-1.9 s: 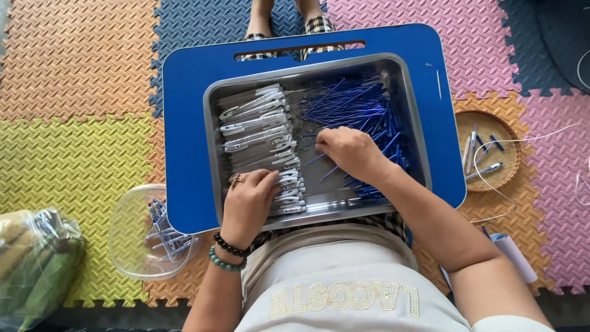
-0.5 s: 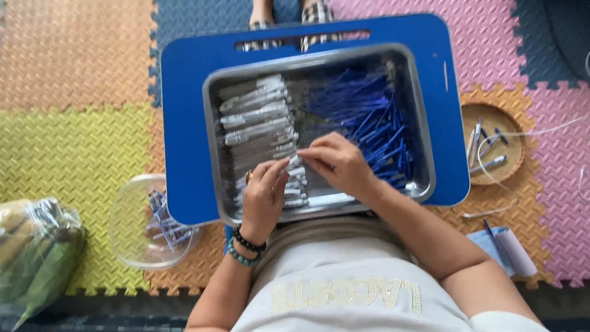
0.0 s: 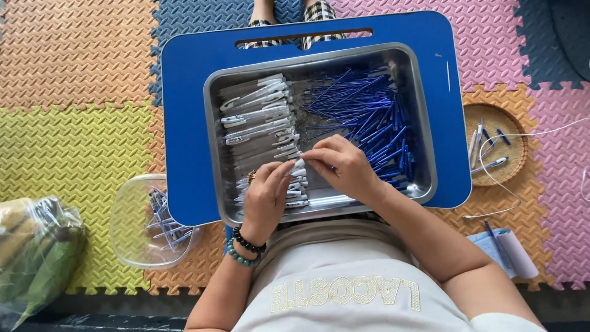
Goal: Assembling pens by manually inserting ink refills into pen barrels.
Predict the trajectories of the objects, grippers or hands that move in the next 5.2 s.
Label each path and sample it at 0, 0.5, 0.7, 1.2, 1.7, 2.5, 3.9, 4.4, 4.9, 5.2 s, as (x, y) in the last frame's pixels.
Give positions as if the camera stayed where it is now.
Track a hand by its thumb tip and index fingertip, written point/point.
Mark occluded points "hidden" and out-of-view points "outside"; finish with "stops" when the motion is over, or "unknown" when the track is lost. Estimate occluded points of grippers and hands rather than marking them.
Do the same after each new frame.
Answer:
white and clear pen barrel: (294, 168) (295, 167) (296, 167) (291, 164) (293, 164) (296, 147) (281, 165) (282, 149) (265, 109) (290, 128)
blue ink refill: hidden hidden hidden hidden hidden (318, 149) (321, 154) (318, 152) (375, 106) (358, 76)
left hand: (290, 178)/(294, 160) (290, 177)/(295, 159) (292, 175)/(297, 158) (288, 175)/(292, 157) (292, 173)/(296, 157) (286, 161)/(286, 128) (284, 168)/(289, 146) (281, 161)/(287, 137) (253, 101)/(249, 67) (290, 146)/(285, 113)
right hand: (308, 159)/(303, 155) (309, 156)/(305, 153) (307, 159)/(305, 154) (306, 165)/(295, 159) (307, 159)/(303, 153) (312, 124)/(312, 111) (329, 157)/(325, 151) (330, 152)/(325, 150) (393, 102)/(382, 98) (360, 73)/(389, 33)

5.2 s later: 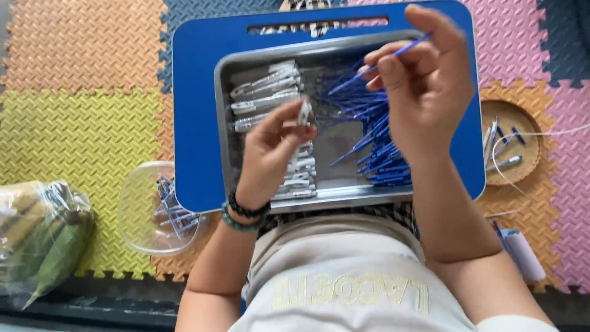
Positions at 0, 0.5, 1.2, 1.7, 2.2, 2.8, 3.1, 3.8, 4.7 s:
white and clear pen barrel: (304, 118) (311, 141) (263, 149) (290, 151) (305, 160) (306, 156) stops
blue ink refill: (380, 63) (339, 100) hidden hidden hidden hidden hidden hidden hidden
short blue pen plunger: hidden hidden hidden hidden hidden (337, 132) (331, 141) (331, 138) (327, 142)
left hand: (303, 137)/(299, 102) (316, 152)/(321, 125) (267, 157)/(262, 135) (288, 163)/(290, 144) (298, 169)/(308, 154) (304, 165)/(307, 150) stops
right hand: (382, 60)/(416, 17) (329, 109)/(366, 62) (382, 127)/(384, 126) (377, 134)/(384, 132) (376, 131)/(377, 126) (334, 134)/(333, 130) (336, 136)/(333, 135) (341, 128)/(338, 118) (330, 140)/(325, 141)

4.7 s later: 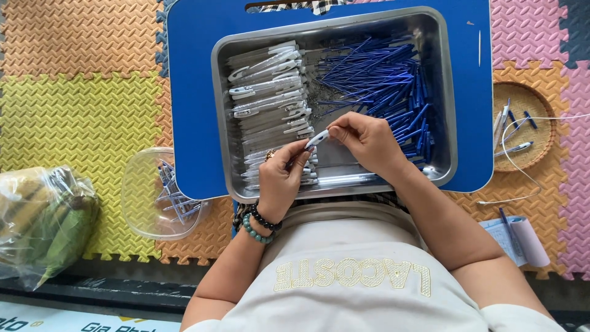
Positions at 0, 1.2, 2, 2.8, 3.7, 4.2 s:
white and clear pen barrel: (310, 145) (309, 140) (120, 171) (278, 124) (259, 124) hidden
short blue pen plunger: (330, 131) (322, 120) (118, 156) (287, 91) (265, 98) hidden
left hand: (307, 153)/(308, 142) (304, 158)/(307, 138) (119, 178)/(120, 170) (272, 126)/(286, 111) (251, 124)/(265, 112) (154, 149)/(149, 135)
right hand: (333, 129)/(328, 129) (334, 123)/(322, 117) (336, 122)/(336, 120) (308, 107)/(291, 82) (350, 90)/(337, 64) (355, 108)/(348, 100)

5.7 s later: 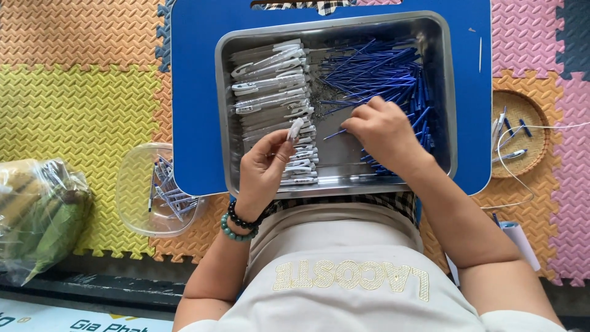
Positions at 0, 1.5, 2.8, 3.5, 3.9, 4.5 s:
white and clear pen barrel: (291, 136) (293, 137) (311, 141) (315, 143) stops
left hand: (290, 144)/(294, 133) (289, 148)/(294, 129) (305, 154)/(310, 136) (307, 156)/(313, 141) stops
right hand: (347, 127)/(345, 126) (339, 120)/(331, 96) (341, 121)/(335, 103) (349, 112)/(341, 98) (346, 116)/(347, 111) (350, 110)/(349, 109)

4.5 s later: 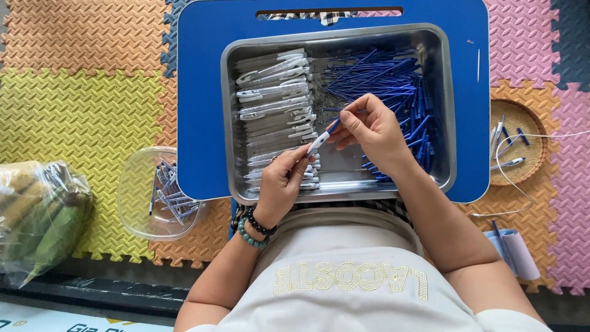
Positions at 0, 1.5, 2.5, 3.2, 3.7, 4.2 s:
white and clear pen barrel: (313, 148) (322, 155) (322, 156) (322, 154) (323, 155) (199, 137)
short blue pen plunger: (334, 125) (344, 142) hidden hidden hidden (203, 111)
left hand: (306, 160)/(313, 144) (312, 164)/(318, 153) (314, 164)/(319, 156) (311, 163)/(319, 155) (314, 163)/(319, 153) (196, 141)/(195, 128)
right hand: (346, 114)/(346, 112) (355, 138)/(344, 134) (344, 136)/(347, 156) (344, 135)/(345, 155) (345, 132)/(351, 159) (382, 104)/(384, 103)

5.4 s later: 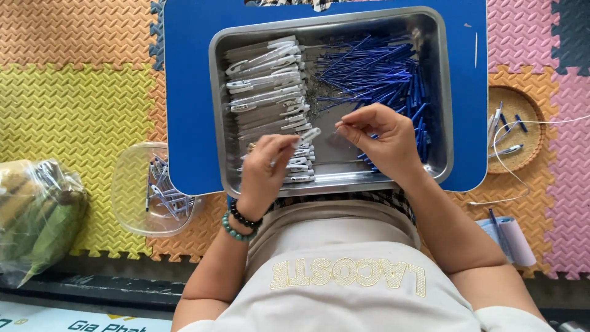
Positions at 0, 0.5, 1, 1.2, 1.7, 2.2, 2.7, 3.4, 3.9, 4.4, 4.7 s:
blue ink refill: (358, 114) (358, 114) (358, 114) (353, 117) (332, 130) hidden hidden hidden hidden hidden hidden
short blue pen plunger: hidden hidden hidden hidden hidden hidden hidden (368, 124) (331, 134) stops
left hand: (293, 147)/(299, 137) (299, 153)/(304, 139) (298, 152)/(296, 135) (300, 153)/(301, 138) (298, 151)/(301, 137) (303, 156)/(308, 144) (293, 152)/(291, 137) (298, 153)/(301, 141) (300, 153)/(303, 142) (301, 155)/(302, 144) (302, 157)/(304, 148)
right hand: (342, 131)/(343, 119) (327, 136)/(327, 130) (378, 105)/(381, 104) (357, 112)/(359, 110) (336, 125)/(334, 120) (328, 136)/(321, 131) (384, 131)/(383, 133) (373, 128)/(372, 122) (343, 135)/(336, 125) (340, 129)/(341, 120) (336, 130)/(340, 125)

